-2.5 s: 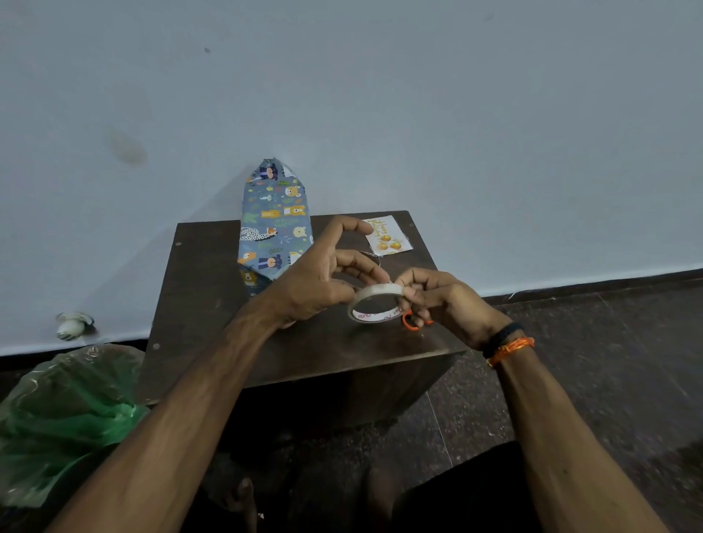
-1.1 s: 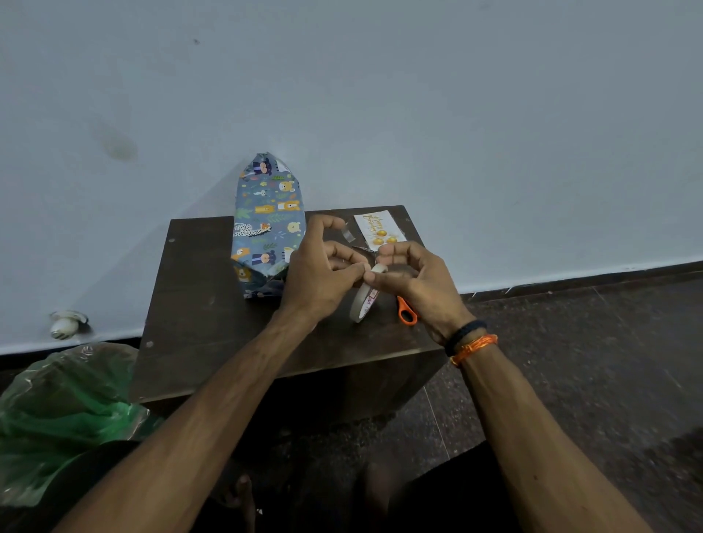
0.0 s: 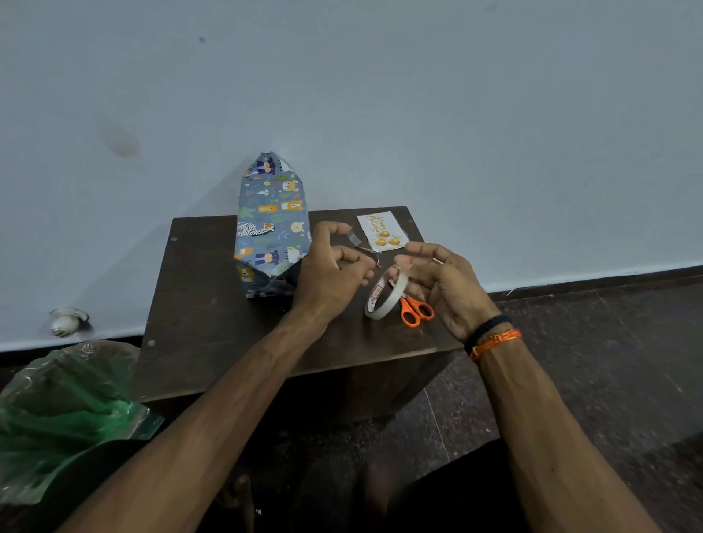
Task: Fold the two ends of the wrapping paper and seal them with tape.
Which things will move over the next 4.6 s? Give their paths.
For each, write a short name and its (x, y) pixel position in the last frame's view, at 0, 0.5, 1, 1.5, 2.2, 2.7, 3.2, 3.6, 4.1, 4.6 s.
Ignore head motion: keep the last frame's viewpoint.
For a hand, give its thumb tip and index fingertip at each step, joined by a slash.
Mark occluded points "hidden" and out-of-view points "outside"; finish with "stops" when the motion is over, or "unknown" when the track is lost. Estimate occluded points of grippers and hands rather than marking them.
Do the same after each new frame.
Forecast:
box wrapped in blue animal-print paper: (272, 225) (272, 225) (272, 225) (272, 225) (269, 236) (279, 235) stops
roll of clear tape: (387, 293) (399, 309) stops
small strip of clear tape: (355, 238) hidden hidden hidden (326, 220) (349, 229) (348, 233) hidden hidden hidden
left hand: (362, 264)/(351, 232) (375, 275)/(379, 246) (369, 276)/(382, 244) (307, 220)/(316, 193) (247, 248)/(248, 224) (288, 270)/(281, 239) (286, 283)/(278, 242) (289, 286)/(278, 245) (284, 286)/(278, 243) (282, 284)/(277, 240)
right hand: (405, 268)/(405, 250) (407, 271)/(410, 261) (388, 252)/(385, 260) (380, 250)/(376, 249) (303, 287)/(325, 231) (319, 262)/(347, 239) (305, 271)/(349, 242) (314, 315)/(320, 294) (297, 326)/(300, 301) (289, 319)/(295, 298)

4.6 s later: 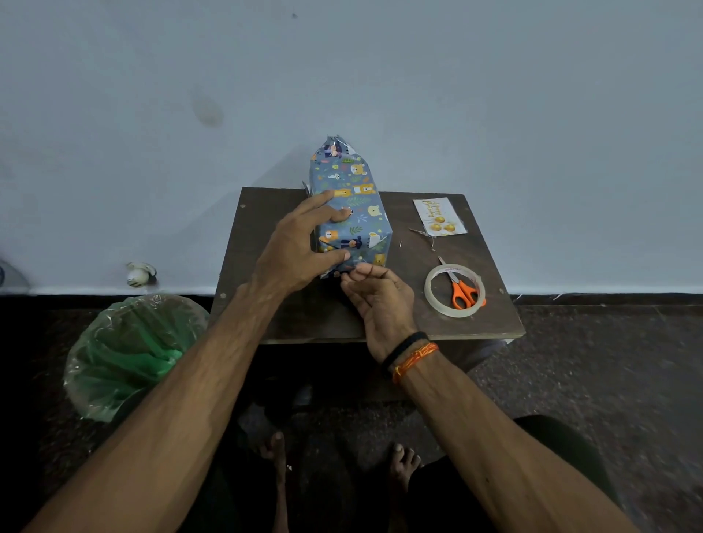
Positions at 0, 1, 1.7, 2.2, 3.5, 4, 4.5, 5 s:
box wrapped in blue animal-print paper: (349, 211) (349, 210) (349, 210) (347, 209) (355, 192) (366, 198) (381, 204) (353, 212)
left hand: (343, 255)/(343, 213) (344, 254)/(344, 213) (337, 237)/(344, 220) (343, 207)/(311, 187) (361, 212)/(332, 161) (330, 179)/(338, 167) (382, 274)/(343, 168) (359, 253)/(345, 193)
right hand: (348, 288)/(355, 269) (349, 254)/(357, 265) (373, 271)/(384, 261) (378, 222)/(371, 225) (377, 229)/(394, 200) (445, 171)/(402, 190) (438, 153)/(403, 163) (391, 233)/(396, 184)

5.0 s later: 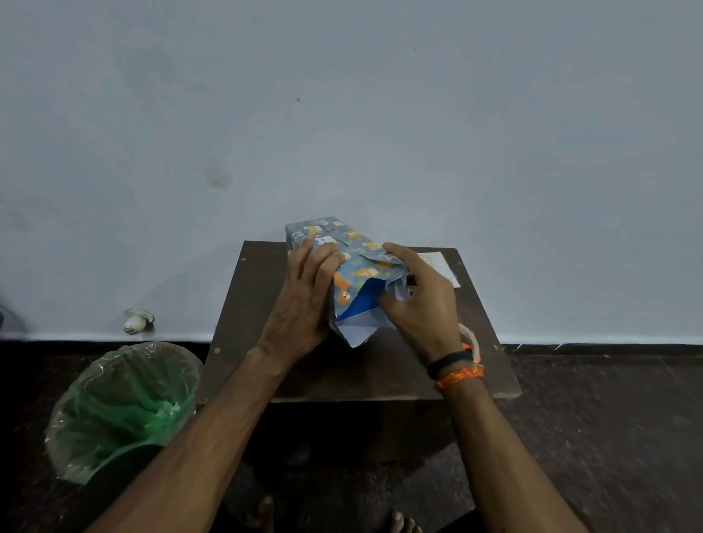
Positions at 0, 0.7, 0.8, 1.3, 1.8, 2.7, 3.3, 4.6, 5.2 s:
box wrapped in blue animal-print paper: (347, 273) (349, 281) (349, 281) (346, 281) (348, 280) (347, 279) (337, 278) (325, 279) (327, 277)
left hand: (353, 310)/(340, 253) (346, 305)/(372, 280) (348, 304)/(377, 282) (353, 296)/(382, 300) (359, 295)/(379, 285) (346, 295)/(382, 282) (356, 292)/(374, 282) (362, 269)/(375, 258) (363, 263)/(375, 254)
right hand: (383, 292)/(388, 245) (407, 300)/(403, 282) (407, 301)/(399, 287) (429, 298)/(418, 303) (347, 338)/(355, 343) (388, 327)/(376, 327) (386, 280)/(379, 286) (497, 331)/(489, 330) (455, 341)/(478, 357)

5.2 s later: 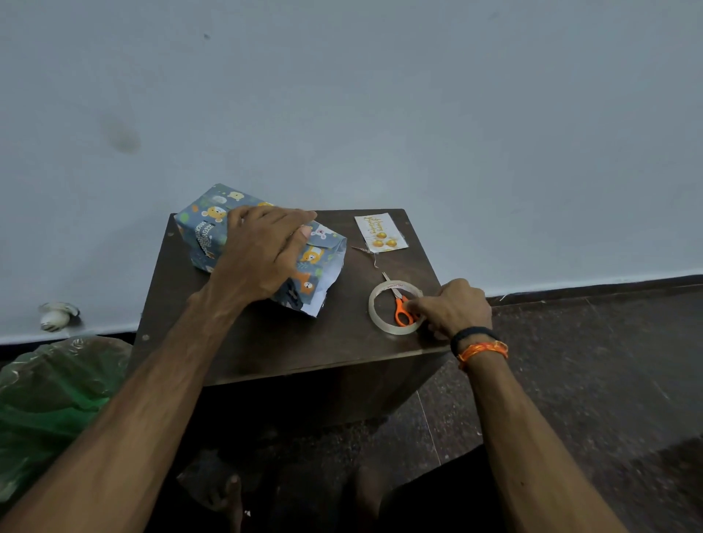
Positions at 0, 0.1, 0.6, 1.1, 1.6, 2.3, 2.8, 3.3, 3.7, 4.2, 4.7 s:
box wrapped in blue animal-print paper: (261, 245) (262, 246) (259, 243) (259, 243) (259, 243) (259, 243) (259, 243) (260, 246) (244, 249) (242, 256) (238, 263)
roll of clear tape: (397, 307) (397, 307) (391, 314) (376, 290) (376, 293) (371, 310) (359, 308) stops
orange-handled scissors: (401, 304) (402, 304) (402, 306) (402, 307) (402, 308) (403, 309) (409, 304) (394, 277) (337, 285) (353, 256) (347, 243)
left hand: (300, 226)/(314, 217) (302, 224)/(315, 214) (372, 270)/(378, 261) (375, 289)/(364, 242) (390, 323)/(378, 257) (389, 337)/(377, 271) (317, 246)/(334, 210) (306, 286)/(322, 212) (324, 310)/(304, 202) (337, 264)/(306, 210) (291, 243)/(300, 208)
right hand: (403, 300)/(426, 314) (407, 301)/(425, 314) (403, 318)/(427, 303) (390, 287)/(402, 264) (388, 285)/(393, 293) (406, 320)/(427, 318) (415, 310)/(435, 306) (380, 268)/(381, 308) (328, 283)/(323, 328) (338, 255)/(327, 279) (322, 256)/(317, 263)

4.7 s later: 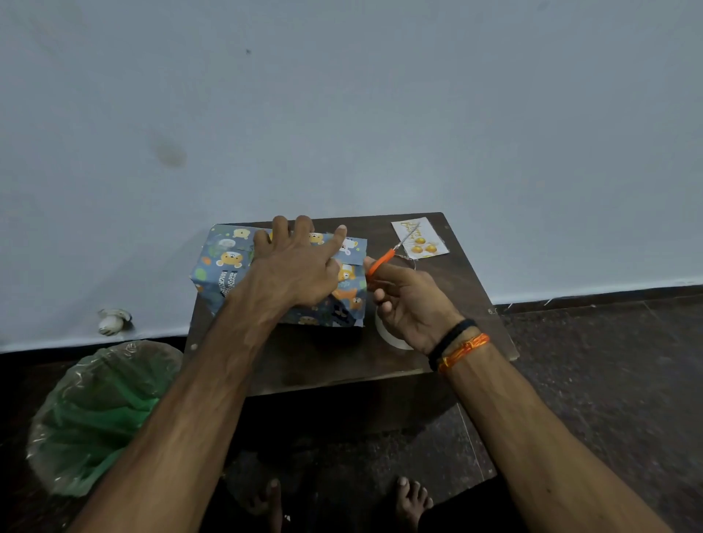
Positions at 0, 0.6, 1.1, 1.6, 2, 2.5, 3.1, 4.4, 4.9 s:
box wrapped in blue animal-print paper: (281, 275) (297, 284) (297, 283) (299, 289) (300, 297) (300, 303) stops
orange-handled scissors: (390, 253) (388, 247) (397, 257) (379, 255) (390, 264) (390, 265) (381, 302) (372, 288) (375, 291)
left hand: (333, 253)/(340, 217) (366, 249)/(386, 245) (367, 263)/(372, 255) (373, 265)/(383, 261) (372, 264)/(370, 268) (369, 270)/(366, 260) (384, 264)/(373, 263) (361, 268)/(373, 259) (363, 272)/(373, 260)
right hand: (364, 267)/(358, 273) (367, 273)/(375, 275) (379, 282)/(378, 284) (369, 281)/(368, 282) (377, 287)/(367, 287) (376, 286)/(367, 286) (367, 298)/(386, 348) (356, 283)/(366, 326) (361, 293)/(372, 333)

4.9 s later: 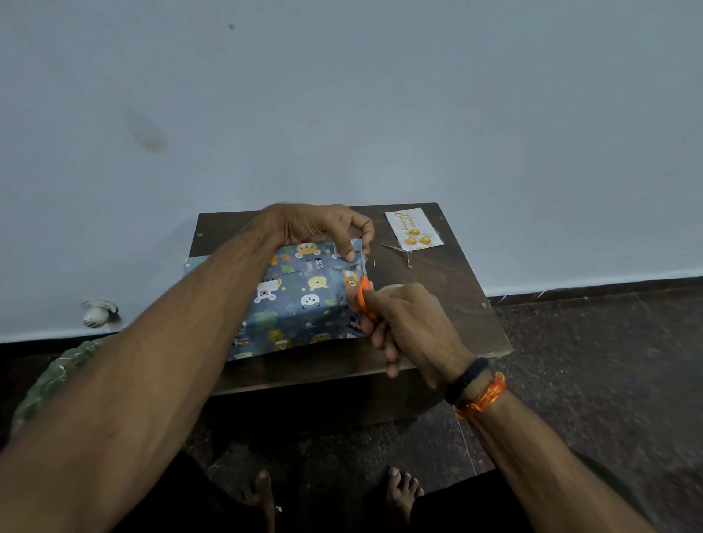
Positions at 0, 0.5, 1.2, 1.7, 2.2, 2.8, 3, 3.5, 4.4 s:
box wrapped in blue animal-print paper: (285, 297) (285, 297) (289, 297) (289, 296) (288, 297) (288, 297) (288, 297) (286, 288) (329, 267)
orange-handled scissors: (365, 285) (386, 270) (388, 268) (393, 269) (439, 275) (436, 287) (439, 287) (447, 291) (466, 301)
left hand: (354, 264)/(364, 251) (355, 266)/(366, 251) (381, 234)/(378, 239) (376, 245)/(378, 244) (366, 243)/(371, 237) (357, 219)/(363, 224) (385, 209)/(374, 216) (315, 314)/(347, 204) (315, 291)/(369, 217)
right hand: (350, 286)/(362, 328) (371, 272)/(373, 316) (381, 277)/(414, 301) (389, 278)/(422, 297) (429, 286)/(455, 293) (434, 295)/(439, 298) (445, 285)/(443, 290) (407, 297)/(390, 293) (364, 279)/(364, 248)

